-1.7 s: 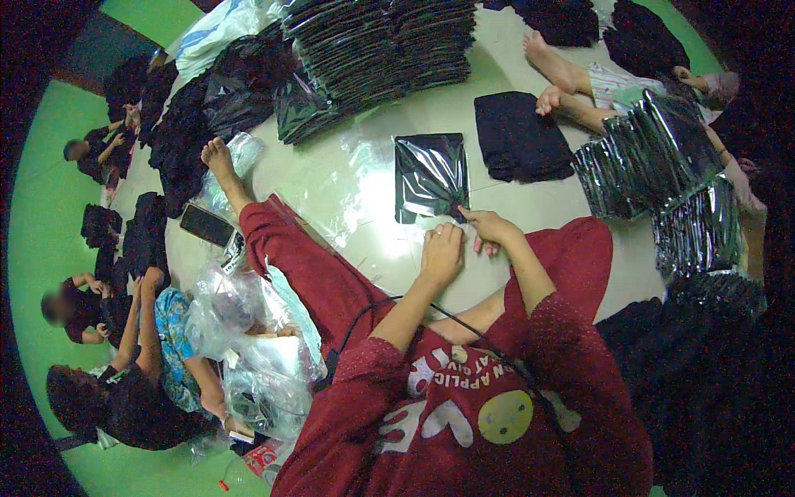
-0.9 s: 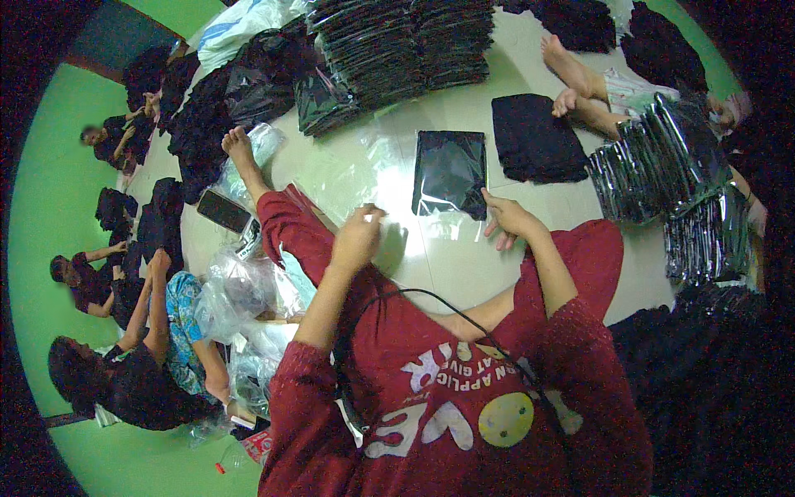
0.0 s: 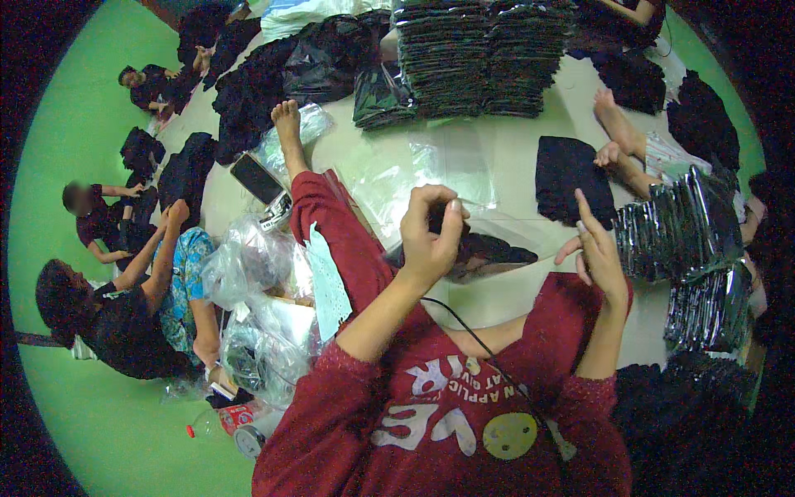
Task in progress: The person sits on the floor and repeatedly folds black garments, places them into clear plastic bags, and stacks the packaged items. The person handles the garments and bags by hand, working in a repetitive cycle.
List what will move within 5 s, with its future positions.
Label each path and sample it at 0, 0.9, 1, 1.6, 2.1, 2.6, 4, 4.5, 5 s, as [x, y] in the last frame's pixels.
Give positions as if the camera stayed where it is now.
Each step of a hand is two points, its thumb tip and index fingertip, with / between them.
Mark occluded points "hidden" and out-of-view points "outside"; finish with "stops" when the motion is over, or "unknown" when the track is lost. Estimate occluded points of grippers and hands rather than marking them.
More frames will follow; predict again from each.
black garment in clear plastic bag: [475, 251] [482, 271] [485, 274] [489, 278] [491, 275] [490, 190] [480, 254] [489, 255] [491, 257]
left hand: [455, 201]/[450, 197] [421, 252]/[413, 246] [425, 252]/[417, 246] [426, 255]/[417, 249] [432, 249]/[424, 244] [432, 172]/[430, 172] [415, 224]/[410, 221] [425, 243]/[420, 239] [427, 240]/[420, 238]
right hand: [582, 225]/[579, 193] [544, 270]/[524, 252] [546, 270]/[524, 253] [557, 271]/[532, 254] [549, 265]/[528, 252] [544, 187]/[534, 191] [537, 227]/[526, 232] [546, 238]/[539, 234] [552, 243]/[543, 239]

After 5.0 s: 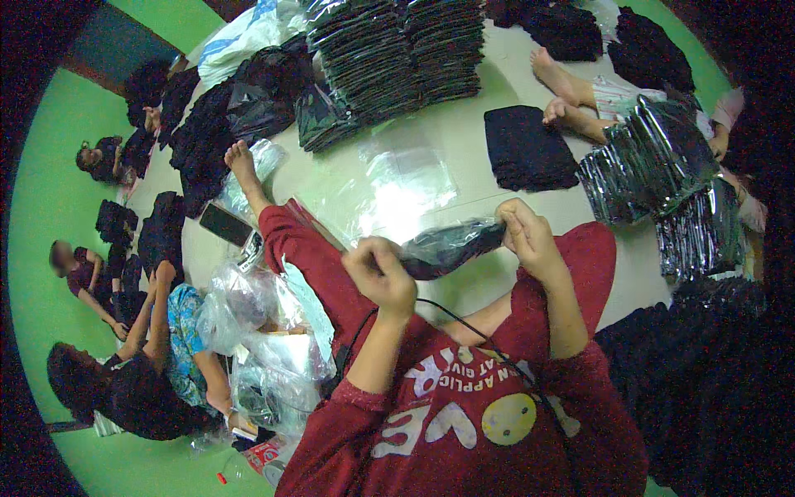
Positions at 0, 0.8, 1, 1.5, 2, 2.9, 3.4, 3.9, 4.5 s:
black garment in clear plastic bag: [451, 244] [457, 251] [457, 236] [432, 181] [441, 196] [439, 200] [440, 201] [446, 241] [445, 243]
left hand: [382, 243]/[375, 244] [387, 226]/[392, 226] [379, 231]/[383, 225] [369, 168]/[370, 170] [407, 223]/[407, 227] [476, 237]/[476, 214] [448, 249]/[455, 230] [425, 192]/[418, 173] [481, 257]/[464, 220]
right hand: [511, 214]/[501, 212] [516, 214]/[509, 218] [519, 211]/[511, 214] [490, 167]/[486, 166] [486, 221]/[484, 226] [488, 227]/[485, 235] [521, 220]/[515, 208] [512, 225]/[506, 206] [494, 226]/[484, 208]

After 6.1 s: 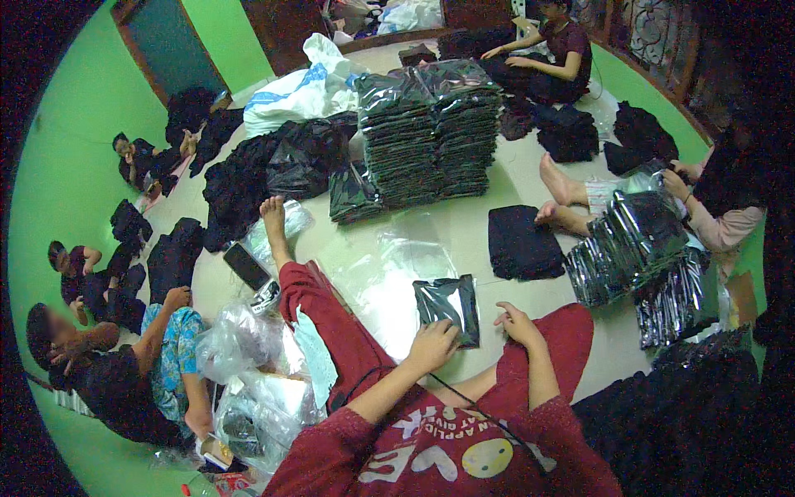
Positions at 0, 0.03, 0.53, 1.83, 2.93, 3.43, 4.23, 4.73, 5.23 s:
black garment in clear plastic bag: [447, 311] [447, 314] [449, 320] [452, 321] [452, 321] [452, 321] [450, 322] [449, 323] [452, 329]
left hand: [455, 339]/[454, 323] [460, 343]/[457, 325] [474, 331]/[467, 307] [304, 340]/[307, 336] [335, 359]/[331, 358] [335, 364]/[332, 363] [419, 299]/[416, 295] [417, 284]/[409, 277] [455, 309]/[445, 293]
right hand: [504, 319]/[498, 305] [505, 320]/[497, 306] [499, 326]/[495, 315] [494, 332]/[487, 320] [497, 328]/[489, 317] [495, 330]/[489, 318] stops

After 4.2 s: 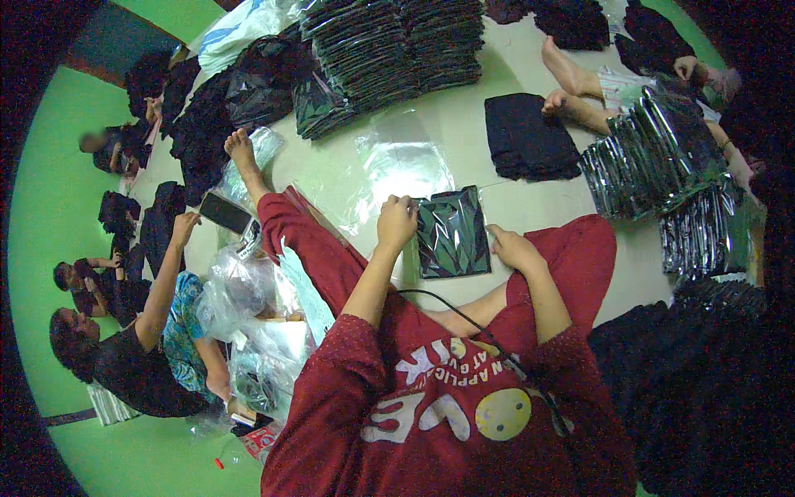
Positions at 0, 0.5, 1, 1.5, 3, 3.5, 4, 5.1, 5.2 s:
black garment in clear plastic bag: [452, 232] [450, 234] [454, 241] [446, 254] [312, 94] stops
black cable: [414, 291] [414, 291] [414, 291] [414, 291] [414, 291] [414, 291] [414, 291] [361, 421] [353, 413]
left hand: [413, 210]/[409, 205] [409, 193]/[399, 185] [456, 218]/[442, 200] [442, 228]/[436, 214] [328, 127]/[329, 108] [348, 137]/[346, 123] [422, 195]/[415, 192] [321, 429]/[333, 421] [332, 423]/[342, 416]

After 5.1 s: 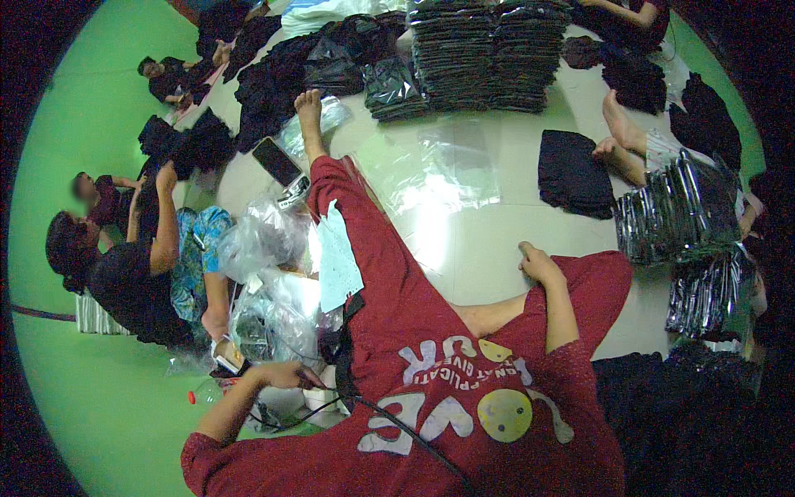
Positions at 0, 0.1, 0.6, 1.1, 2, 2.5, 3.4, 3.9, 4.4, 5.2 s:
black cable: [348, 396] [342, 387] [351, 350] [390, 338] [326, 326] stops
left hand: [310, 391]/[323, 387] [323, 388]/[335, 384] [362, 367]/[368, 361] [416, 340]/[431, 309] unknown

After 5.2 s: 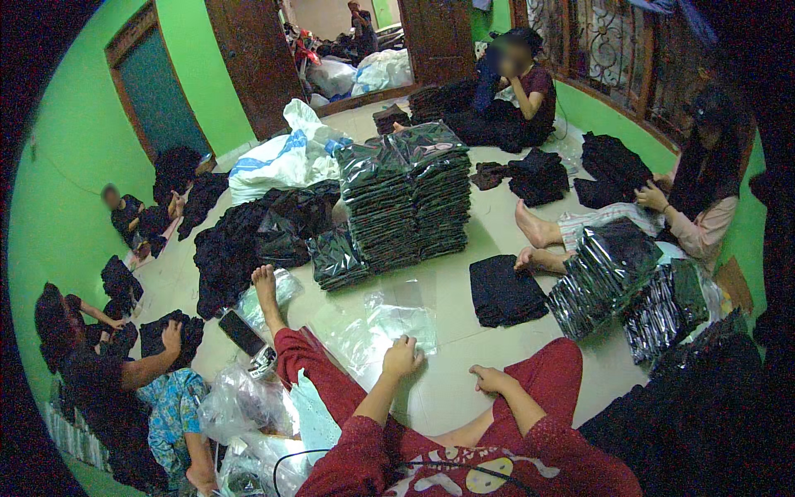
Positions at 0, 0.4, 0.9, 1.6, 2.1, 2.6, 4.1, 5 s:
empty clear plastic bag: [399, 318] [402, 320] [413, 347] [458, 378] [455, 383] [456, 382] [457, 384] [458, 397]
left hand: [418, 354]/[411, 346] [415, 353]/[414, 348] [410, 358]/[408, 354] [452, 370]/[450, 371] [459, 382]/[453, 387] [459, 380]/[459, 382] [456, 402]/[465, 415] [474, 300]/[471, 305]
right hand: [482, 381]/[471, 370] [479, 386]/[473, 372] [481, 377]/[476, 360] [455, 381]/[458, 345] [473, 368]/[475, 332] [468, 374]/[469, 336] [461, 390]/[446, 368] [422, 418]/[412, 409]

